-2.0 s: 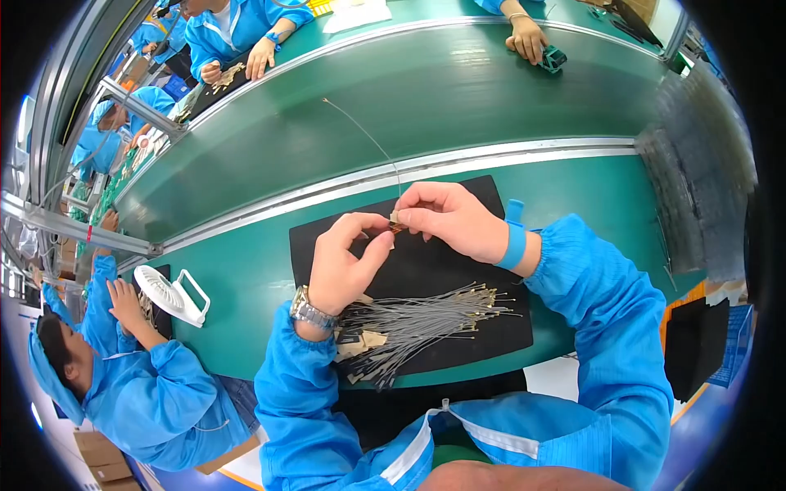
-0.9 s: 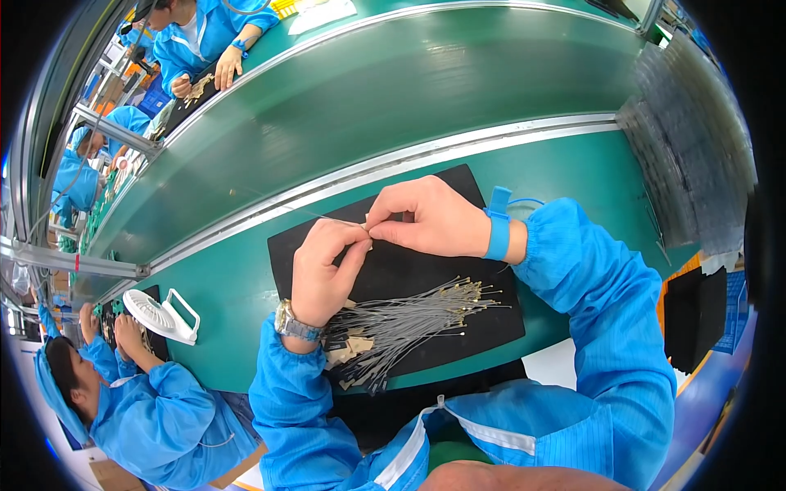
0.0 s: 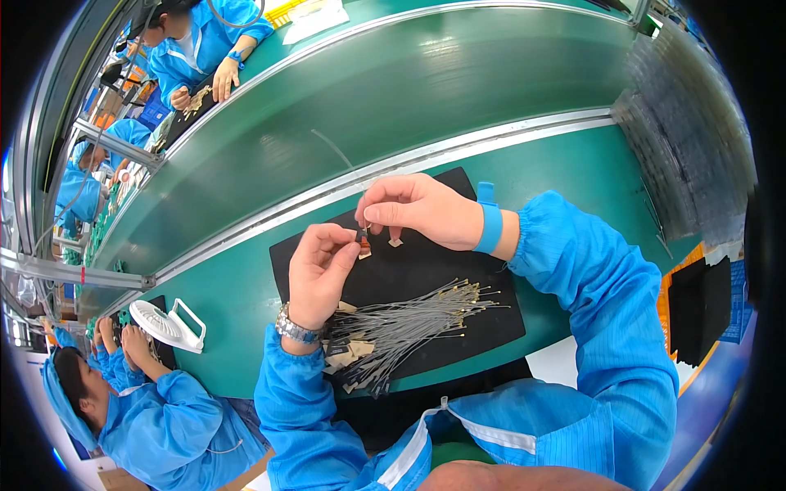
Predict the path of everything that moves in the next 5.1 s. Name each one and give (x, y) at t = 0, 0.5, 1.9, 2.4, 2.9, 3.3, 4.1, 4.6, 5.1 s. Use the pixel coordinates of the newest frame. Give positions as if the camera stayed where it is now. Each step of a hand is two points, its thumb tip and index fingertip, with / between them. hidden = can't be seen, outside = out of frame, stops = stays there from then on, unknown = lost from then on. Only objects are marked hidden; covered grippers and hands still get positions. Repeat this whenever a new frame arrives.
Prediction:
thin grey antenna cable with black tab: (356, 179) (374, 171) (392, 164) (407, 159) (404, 151) (417, 149) (413, 160) stops
left hand: (351, 246)/(346, 230) (366, 250)/(355, 238) (364, 237)/(351, 224) (310, 228)/(303, 223) (304, 219)/(296, 222) (315, 203)/(307, 206) (312, 210)/(306, 215) stops
right hand: (368, 214)/(357, 215) (373, 206)/(371, 207) (381, 203)/(378, 203) (399, 179)/(396, 181) (391, 177)/(389, 181) (406, 168)/(403, 173) (410, 176)/(410, 184) stops

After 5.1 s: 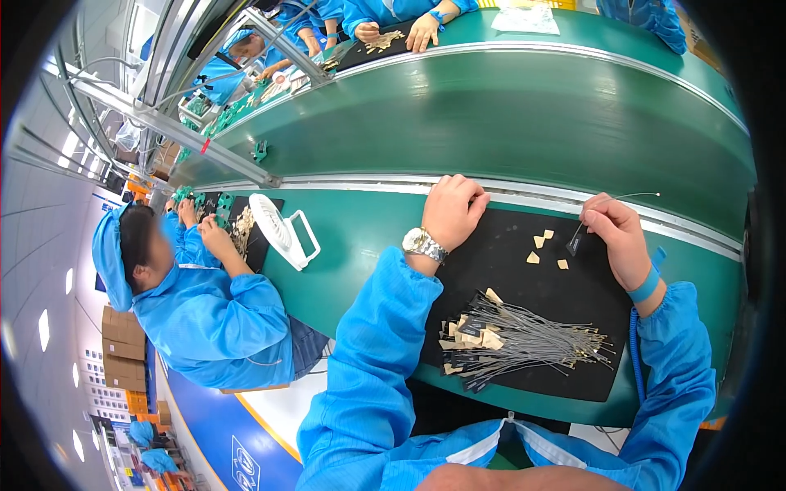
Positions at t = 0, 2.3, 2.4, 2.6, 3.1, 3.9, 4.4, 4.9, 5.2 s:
left hand: (486, 196)/(479, 196) (485, 196)/(477, 197) (485, 196)/(477, 196) (485, 196)/(477, 196) (485, 196)/(479, 196) (623, 411)/(642, 399) (629, 450)/(666, 428) (615, 470)/(653, 460) (615, 473)/(661, 464)

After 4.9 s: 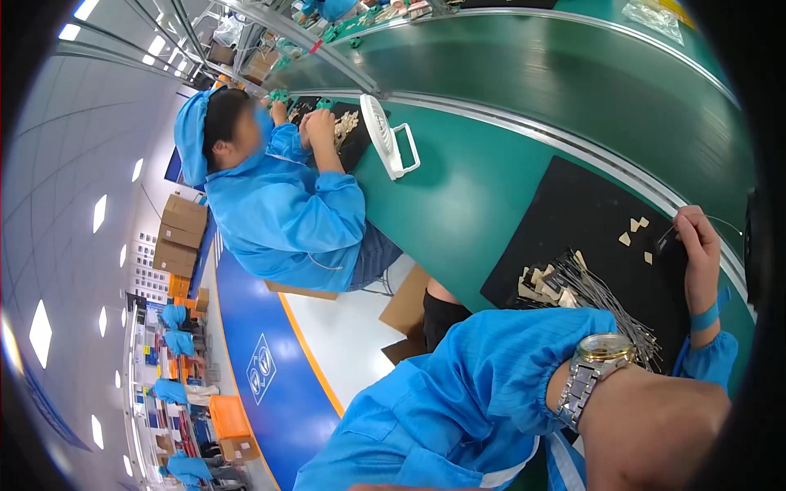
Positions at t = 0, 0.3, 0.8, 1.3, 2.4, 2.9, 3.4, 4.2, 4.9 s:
thin grey antenna cable with black tab: (691, 218) (689, 218) (686, 224) (695, 208) (692, 196) (700, 209) stops
right hand: (681, 222)/(679, 231) (685, 218)/(682, 227) (681, 225)/(679, 234) (672, 216)/(668, 219) (662, 210)/(660, 209) (669, 216)/(667, 212) (665, 214)/(663, 211) (670, 217)/(667, 213) (672, 212)/(668, 208)

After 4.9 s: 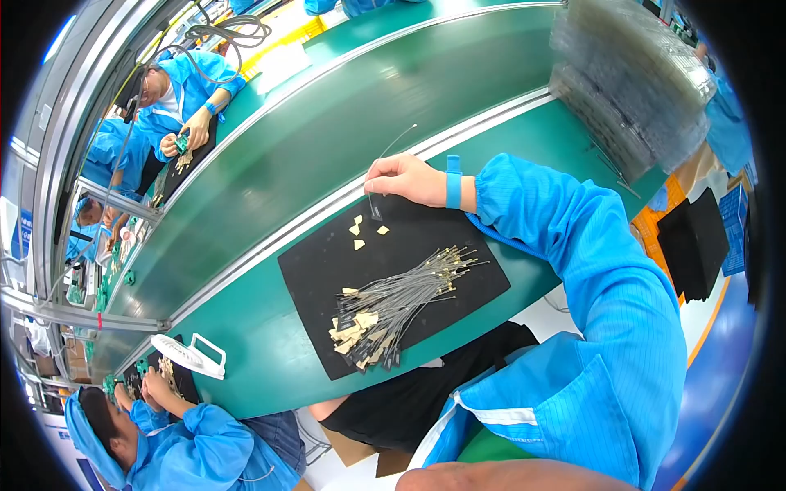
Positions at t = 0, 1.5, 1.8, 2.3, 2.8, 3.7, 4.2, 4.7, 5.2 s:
left hand: (289, 455)/(287, 451) (348, 423)/(311, 410) (389, 368)/(352, 322) (373, 356)/(359, 313) (353, 346)/(321, 299) (264, 263)/(260, 255) (277, 259)/(270, 252) (278, 259)/(271, 252) (209, 260)/(195, 264)
right hand: (369, 189)/(366, 190) (366, 191)/(363, 192) (367, 192)/(366, 193) (366, 193)/(366, 194) (366, 195)/(364, 195) (367, 203)/(367, 201) (379, 193)/(379, 196) (380, 191)/(380, 194) (386, 191)/(389, 194)

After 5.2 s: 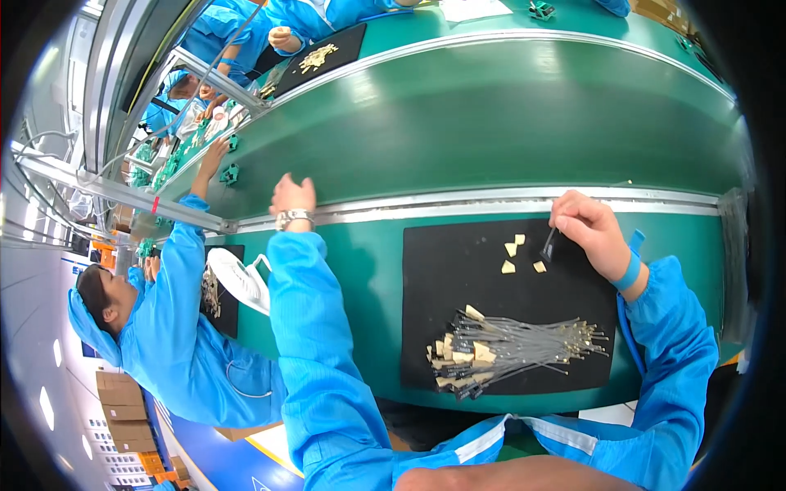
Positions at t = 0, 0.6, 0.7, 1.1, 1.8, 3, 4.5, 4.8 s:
thin grey antenna cable with black tab: (576, 195) (589, 220) (592, 220) (588, 219) (567, 186) (574, 161) (556, 160) (557, 160)
green plastic housing: (228, 176) (228, 176) (228, 176) (232, 179) (498, 155) (534, 223) (522, 225) (522, 227)
left hand: (306, 180)/(287, 178) (234, 183)/(226, 190) (239, 180)/(231, 188) (245, 173)/(239, 186) (469, 199)/(462, 151) (518, 243)/(518, 185) (533, 243)/(525, 197) (531, 242)/(524, 197)
right hand: (559, 224)/(560, 228) (570, 241)/(566, 241) (571, 242)/(568, 244) (567, 242)/(563, 241) (545, 220)/(539, 215) (561, 221)/(555, 215) (550, 220)/(543, 212) (549, 222)/(542, 214)

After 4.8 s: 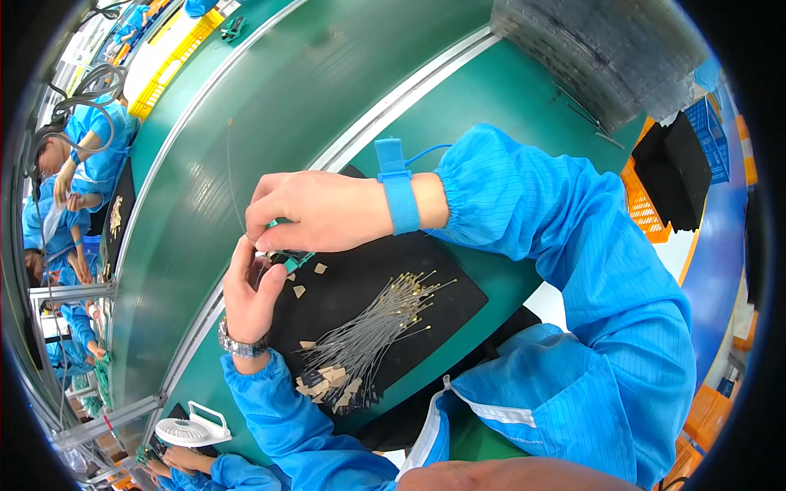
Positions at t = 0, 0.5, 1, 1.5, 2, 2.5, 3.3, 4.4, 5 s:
green plastic housing: (285, 249) (285, 249) (285, 249) (287, 248) (278, 243) (268, 240) (236, 45) (193, 63) hidden
left hand: (283, 266)/(265, 228) (279, 267)/(261, 226) (278, 267)/(260, 226) (282, 267)/(265, 229) (265, 271)/(251, 228) (279, 266)/(235, 212) (234, 263)/(223, 244) (256, 317)/(257, 307) (304, 341)/(305, 331)
right hand: (265, 249)/(264, 242) (262, 249)/(259, 242) (261, 248)/(260, 241) (262, 248)/(262, 242) (268, 251)/(251, 235) (293, 250)/(259, 219) (237, 52)/(250, 31) (365, 327)/(356, 304) (339, 318)/(337, 309)

